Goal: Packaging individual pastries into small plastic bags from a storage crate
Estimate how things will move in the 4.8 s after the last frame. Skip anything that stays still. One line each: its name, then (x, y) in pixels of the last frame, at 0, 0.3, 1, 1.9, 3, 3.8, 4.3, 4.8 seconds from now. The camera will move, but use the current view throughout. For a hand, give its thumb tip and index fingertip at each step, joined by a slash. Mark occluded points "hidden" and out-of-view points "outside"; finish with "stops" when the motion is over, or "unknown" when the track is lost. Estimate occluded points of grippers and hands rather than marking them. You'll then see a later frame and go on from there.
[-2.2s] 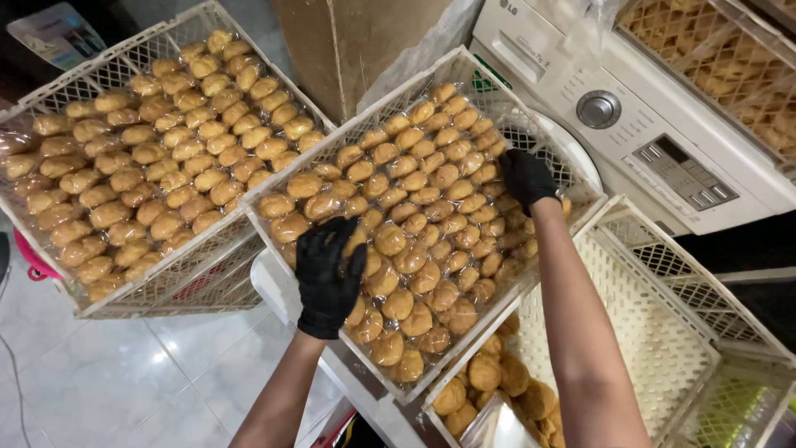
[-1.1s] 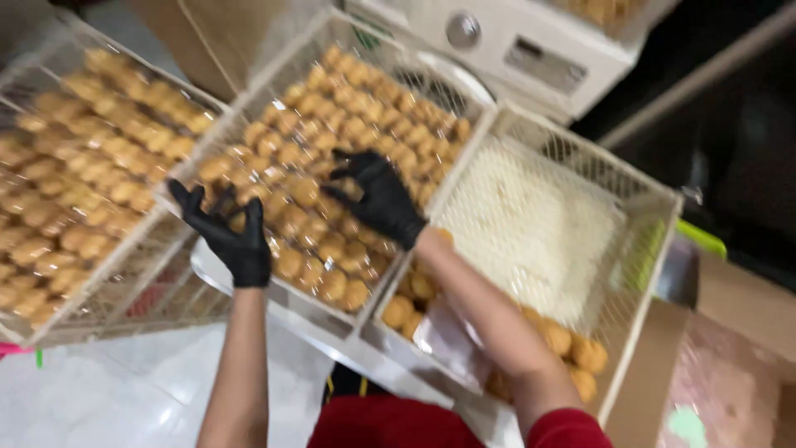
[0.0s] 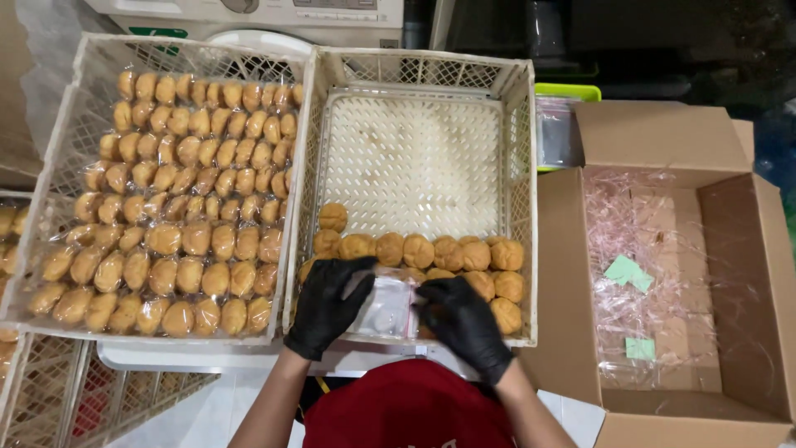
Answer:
round pastry with dark brown underside: (506, 255) (497, 254) (448, 281) (436, 287) (425, 307) (444, 320) (435, 307) (432, 312)
small clear plastic bag: hidden (383, 292) (442, 277) (440, 285) (426, 305) (443, 316) (436, 306) (433, 309)
left hand: (373, 280)/(373, 261) (362, 272)/(364, 259) (430, 294)/(438, 282) (439, 306)/(424, 275) (439, 297)/(428, 268) (447, 302)/(452, 267) (425, 277)/(436, 258) (427, 280)/(436, 258)
right hand: (415, 314)/(411, 290) (485, 257)/(482, 223) (460, 259)/(466, 264) (443, 283)/(447, 268) (452, 297)/(447, 305) (677, 235)/(698, 258) (601, 269)/(594, 273) (690, 225)/(697, 216)

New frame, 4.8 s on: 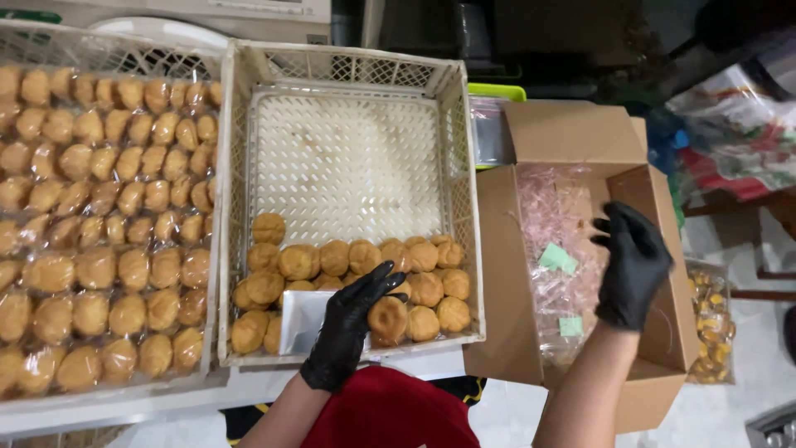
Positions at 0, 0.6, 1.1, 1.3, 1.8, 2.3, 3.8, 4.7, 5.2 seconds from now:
round pastry with dark brown underside: (388, 319) (392, 313) (384, 321) (389, 182) (395, 149) stops
round golden pastry: (267, 229) (267, 229) (267, 229) (267, 229) (265, 224) (361, 295) (386, 291) (380, 325) (400, 341)
small clear plastic bag: (388, 315) (392, 312) (383, 316) (389, 183) (395, 151) stops
small clear plastic bag: hidden hidden hidden hidden hidden (331, 315) (385, 294) (380, 315) (404, 328)
left hand: (382, 287)/(389, 263) (373, 287)/(382, 274) (363, 331)/(355, 274) (342, 317)/(336, 276) (321, 300)/(327, 299) (328, 289)/(333, 283) (378, 314)/(362, 288) (392, 308)/(385, 273) (409, 323)/(407, 285)
right hand: (613, 216)/(619, 207) (412, 301)/(410, 271) (409, 308)/(401, 315) (384, 207)/(378, 203) (259, 239)/(267, 215) (369, 295)/(354, 267) (397, 306)/(402, 281) (399, 295)/(396, 284) (422, 287)/(430, 280)

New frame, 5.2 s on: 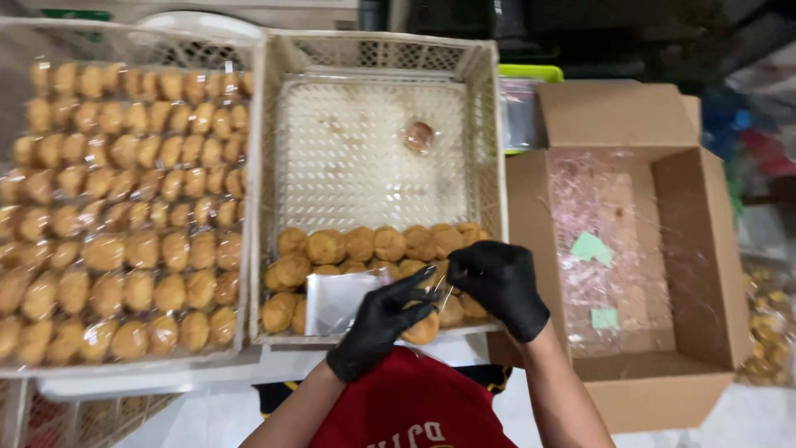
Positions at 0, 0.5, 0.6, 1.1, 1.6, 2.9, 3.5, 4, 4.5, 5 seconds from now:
round golden pastry: (420, 326) (414, 317) (409, 315) (412, 304) (400, 303) (408, 144) stops
round golden-brown pastry: hidden hidden hidden hidden hidden (445, 243) (445, 243) (445, 243) (445, 243) (421, 240)
small clear plastic bag: (424, 314) (413, 311) (409, 311) (413, 302) (401, 302) (408, 144) stops
left hand: (430, 309)/(428, 271) (421, 300)/(419, 260) (415, 296)/(416, 259) (401, 279)/(410, 263) (387, 284)/(395, 271) (350, 290)/(328, 241) (314, 264)/(308, 281) (331, 282)/(333, 260) (352, 282)/(354, 274) (355, 278)/(352, 267)
right hand: (444, 273)/(452, 267) (639, 221)/(645, 198) (661, 238)/(662, 218) (432, 309)/(448, 291) (419, 297)/(418, 257) (579, 220)/(584, 215) (618, 231)/(624, 215) (689, 266)/(677, 249) (436, 244)/(434, 221) (414, 259)/(421, 222)

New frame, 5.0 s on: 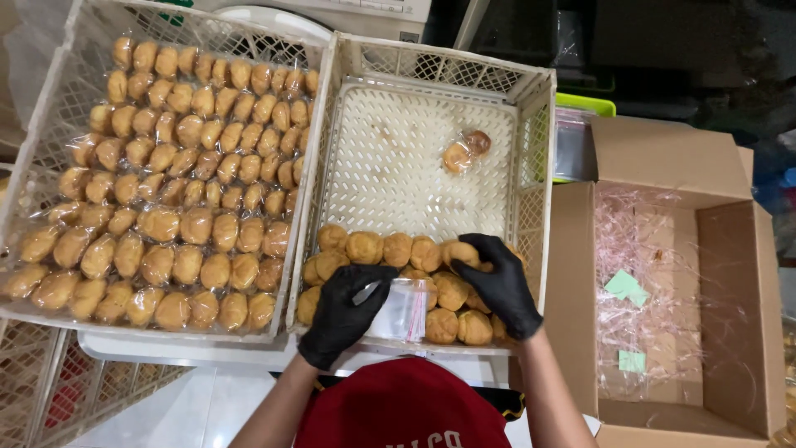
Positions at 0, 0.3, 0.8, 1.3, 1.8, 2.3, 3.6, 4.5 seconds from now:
round golden-brown pastry: (461, 255) (479, 272) (477, 277) (451, 295) (446, 302) (436, 327) (457, 336) (436, 317)
small clear plastic bag: (393, 302) (418, 273) (421, 272) (446, 287) (443, 302) (437, 326) (458, 329) (435, 315)
left hand: (395, 283)/(395, 272) (407, 280)/(409, 265) (402, 282)/(401, 262) (430, 302)/(438, 286) (443, 318)/(436, 278) (457, 336)/(457, 300) (465, 317)/(473, 282) (432, 302)/(439, 283)
right hand: (452, 273)/(463, 238) (491, 267)/(502, 245) (482, 285)/(494, 259) (464, 285)/(459, 277) (465, 311)/(464, 287) (471, 327)/(466, 339) (686, 275)/(695, 252) (453, 301)/(450, 269)

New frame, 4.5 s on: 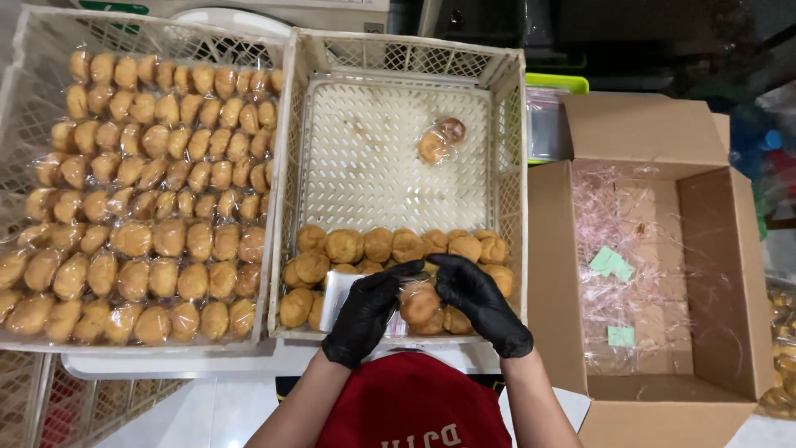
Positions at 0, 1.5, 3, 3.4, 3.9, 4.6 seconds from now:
round golden-brown pastry: (420, 306) (443, 107) stops
round golden pastry: (494, 249) (490, 247) (417, 280) (424, 305) (417, 294) (423, 303)
small clear plastic bag: (420, 305) (443, 107) stops
small clear plastic bag: hidden hidden (406, 293) (419, 306) (417, 293) (422, 303)
left hand: (416, 292)/(421, 273) (379, 295)/(369, 282) (415, 299)/(403, 272) (430, 320)/(422, 283) (424, 307)/(415, 276) (431, 304)/(422, 278)
right hand: (436, 289)/(432, 257) (477, 251)/(488, 238) (432, 293)/(433, 272) (436, 305)/(431, 289) (428, 301)/(425, 288) (439, 302)/(433, 293)

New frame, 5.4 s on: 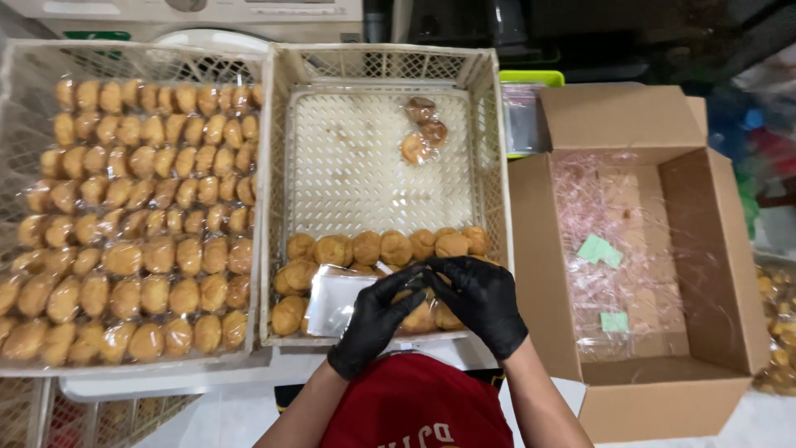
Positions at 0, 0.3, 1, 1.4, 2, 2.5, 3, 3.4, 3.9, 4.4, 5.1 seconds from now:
round golden pastry: (417, 316) (426, 341) (444, 340) (446, 349) (446, 336) (437, 321) (430, 315) (424, 312) (413, 342) (414, 119) (414, 119)
small clear plastic bag: (418, 307) (426, 337) (445, 335) (445, 344) (446, 332) (437, 319) (430, 314) (424, 312) (414, 345) (414, 119) (414, 119)
left hand: (425, 297)/(422, 269) (440, 320)/(445, 291) (456, 324)/(455, 290) (459, 330)/(464, 297) (456, 316)/(460, 290) (436, 302)/(442, 272) (425, 304)/(447, 285) (420, 286)/(430, 278) (394, 315)/(394, 282) (369, 289)/(358, 275) (362, 279)/(360, 267)
right hand: (427, 278)/(429, 261) (444, 287)/(451, 282) (482, 297)/(486, 289) (464, 297)/(473, 290) (457, 302)/(469, 296) (619, 272)/(612, 260) (626, 281)/(614, 306) (442, 309)/(454, 286) (433, 310)/(428, 302) (464, 235)/(449, 235) (438, 255)/(442, 228)

